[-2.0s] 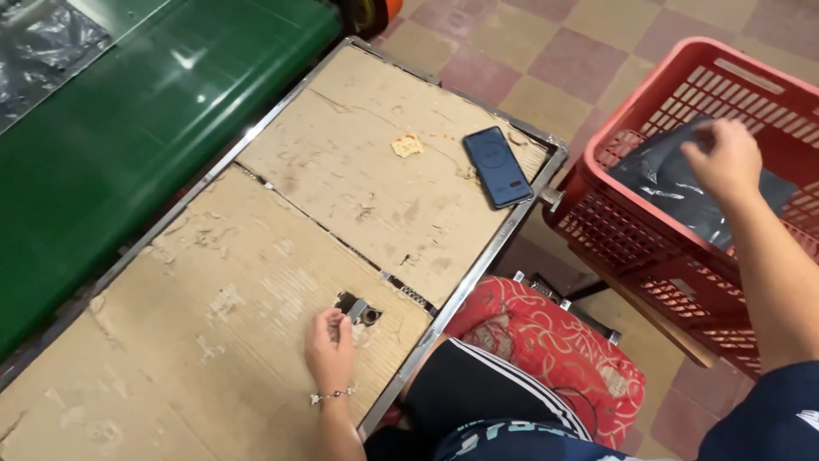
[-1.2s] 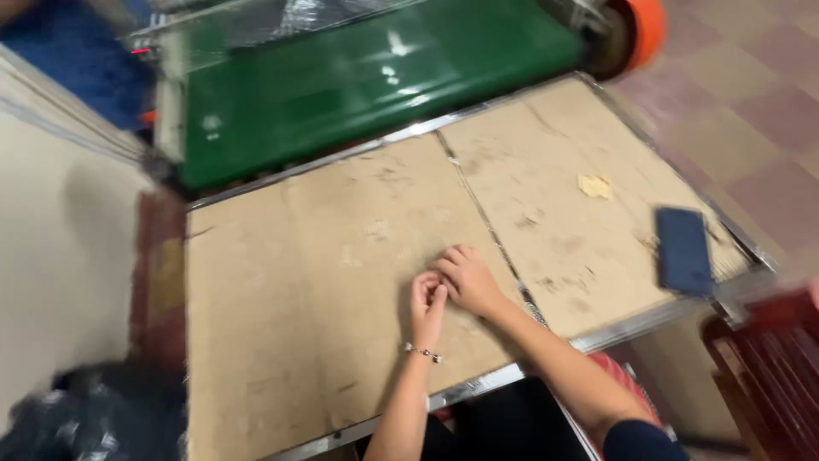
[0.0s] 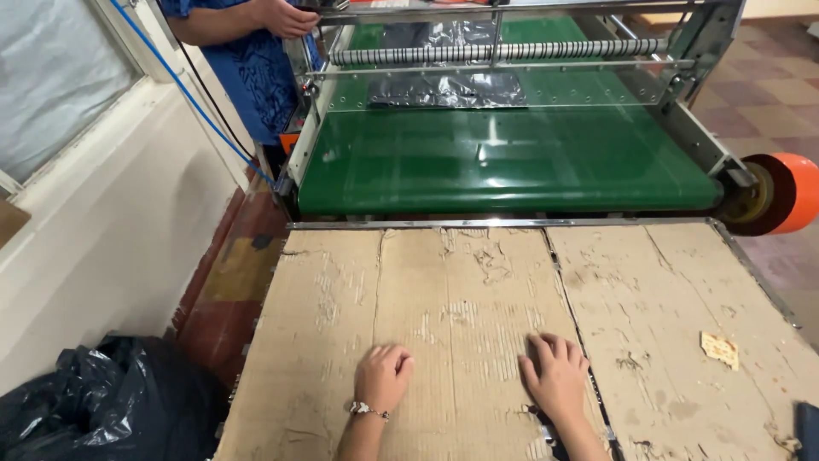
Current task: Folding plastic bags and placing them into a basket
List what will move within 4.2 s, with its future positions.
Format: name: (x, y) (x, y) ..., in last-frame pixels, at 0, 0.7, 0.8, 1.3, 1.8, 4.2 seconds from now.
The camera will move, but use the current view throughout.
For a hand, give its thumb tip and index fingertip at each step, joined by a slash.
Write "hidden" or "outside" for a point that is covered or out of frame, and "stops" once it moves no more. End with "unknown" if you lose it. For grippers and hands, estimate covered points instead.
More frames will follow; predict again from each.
black plastic bag: (445, 88) (445, 88) (445, 88) (445, 88) (445, 88) (462, 435)
left hand: (406, 360)/(404, 366) (406, 359)/(405, 365) (406, 358)/(404, 366) (406, 360)/(405, 365) (418, 342)/(415, 340) outside
right hand: (521, 358)/(531, 339) (521, 358)/(530, 338) (521, 358)/(530, 338) (521, 359)/(530, 339) (521, 360)/(528, 342) outside

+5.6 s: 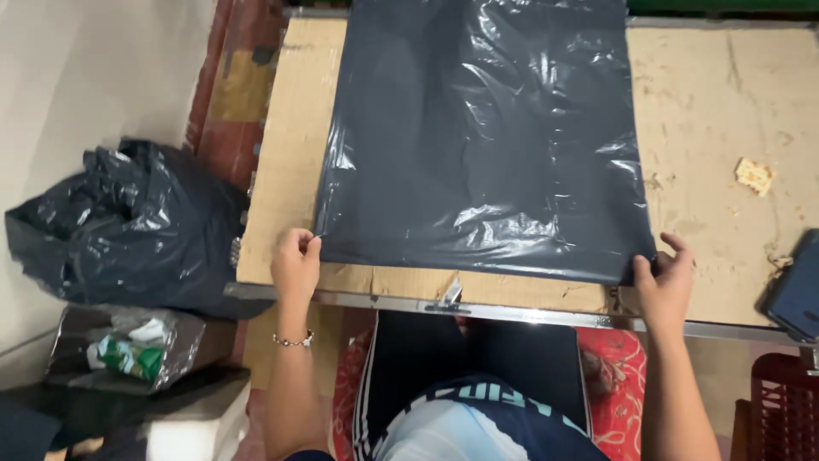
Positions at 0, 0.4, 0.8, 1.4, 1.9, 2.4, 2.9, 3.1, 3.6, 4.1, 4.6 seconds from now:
black plastic bag: (484, 134) (486, 157) (490, 156) (475, 166) (468, 160) (494, 163) (485, 193) (485, 194) (490, 200) (476, 177) (471, 224)
left hand: (315, 241)/(312, 242) (377, 276)/(363, 258) (416, 238)/(390, 195) (484, 139)/(481, 102) (482, 136)/(480, 99) (411, 109)/(407, 77) (341, 123)/(343, 92) (318, 99)/(326, 77) (381, 100)/(380, 76) (312, 96)/(315, 108) (321, 260)/(337, 280)
right hand: (640, 259)/(661, 238) (577, 294)/(603, 265) (538, 244)/(563, 203) (538, 101)/(543, 81) (587, 64)/(612, 62) (636, 91)/(647, 76) (619, 120)/(616, 114) (654, 107)/(636, 100) (593, 112)/(597, 90) (676, 117)/(675, 107) (629, 272)/(627, 275)

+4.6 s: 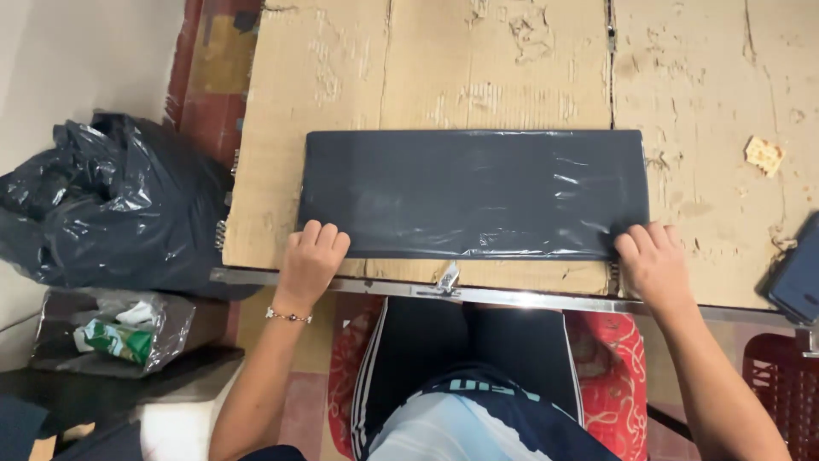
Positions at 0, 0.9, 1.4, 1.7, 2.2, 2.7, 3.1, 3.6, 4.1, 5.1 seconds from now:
black plastic bag: (473, 195) (475, 198) (476, 194) (476, 189) (480, 235) (536, 210) (547, 209) (545, 215) (565, 251) outside
left hand: (313, 235)/(330, 256) (396, 209)/(364, 175) (392, 179)/(362, 136) (373, 261)/(370, 240) (458, 209)/(455, 229) (459, 187)/(445, 191) (495, 195)/(489, 173) (519, 180)/(521, 144) (580, 225)/(587, 208) outside
right hand: (630, 247)/(628, 250) (547, 215)/(584, 177) (533, 161)/(566, 123) (451, 239)/(466, 195) (494, 292)/(481, 290) (535, 277)/(533, 268) (513, 280)/(527, 268) (475, 283)/(513, 230) (645, 296)/(710, 284) outside

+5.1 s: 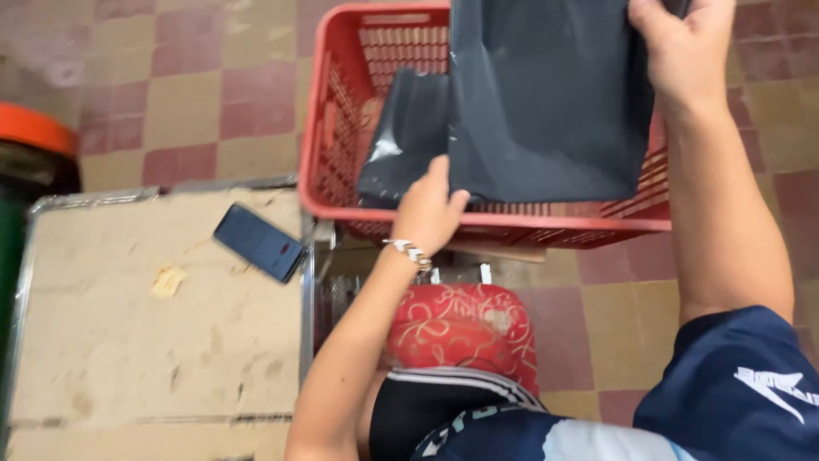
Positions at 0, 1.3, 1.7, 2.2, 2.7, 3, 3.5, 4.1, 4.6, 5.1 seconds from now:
black plastic bag: (548, 96) (456, 143) (456, 143) hidden hidden hidden hidden hidden hidden hidden
cracker: (168, 280) (168, 280) (168, 280) (193, 281) (192, 299) (192, 311) (187, 312) (196, 301) stops
left hand: (457, 191)/(447, 167) (313, 357)/(315, 352) outside outside outside outside outside outside outside outside
right hand: outside (478, 110)/(482, 62) (265, 282)/(250, 272) (191, 271)/(189, 262) (207, 295)/(196, 291) (203, 307)/(194, 302) (200, 306)/(197, 303) outside outside outside

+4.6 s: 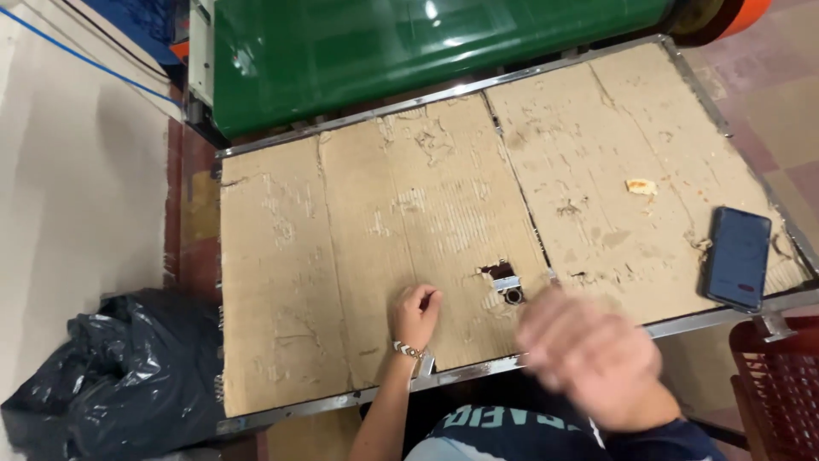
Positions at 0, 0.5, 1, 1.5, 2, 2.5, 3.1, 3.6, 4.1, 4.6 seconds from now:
black plastic bag: outside outside outside outside (392, 69) (393, 154) (419, 216) (438, 222) (436, 213) (440, 284)
left hand: (437, 296)/(435, 297) (388, 244)/(388, 243) (374, 144)/(377, 151) (349, 116)/(368, 117) (361, 136)/(364, 144) (356, 314)/(357, 323) (295, 328)/(290, 329) (304, 337)/(296, 340) (312, 339)/(318, 346) (221, 453)/(239, 426)
right hand: (545, 332)/(553, 340) (504, 229)/(510, 210) (507, 230)/(510, 211) (502, 229)/(505, 210) (507, 222)/(509, 209) (571, 208)/(564, 203) (555, 279)/(577, 264) (576, 267)/(581, 267) (577, 278)/(594, 243) unknown

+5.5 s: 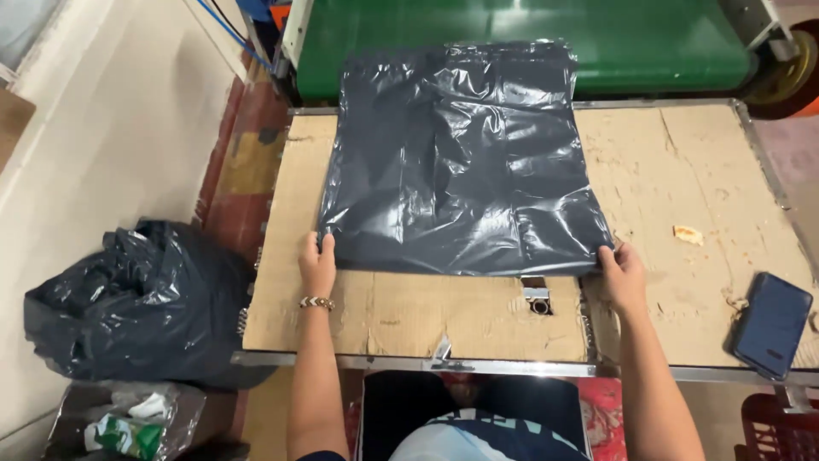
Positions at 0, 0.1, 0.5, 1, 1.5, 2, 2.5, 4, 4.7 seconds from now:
black plastic bag: (461, 164) (460, 171) (459, 218) (460, 225) (459, 232) (447, 222) (448, 223) (461, 260) (457, 258)
left hand: (330, 237)/(323, 238) (329, 246)/(324, 249) (326, 311)/(319, 313) (432, 327)/(416, 283) (435, 210)/(424, 177) (460, 204)/(457, 175) (460, 184)/(456, 158) (308, 193)/(299, 170) (401, 207)/(394, 175)
right hand: (603, 249)/(604, 259) (607, 257)/(608, 265) (613, 318)/(624, 312) (508, 318)/(521, 280) (499, 209)/(512, 184) (535, 136)/(570, 127) (535, 136)/(566, 130) (596, 194)/(585, 186) (508, 205)/(521, 174)

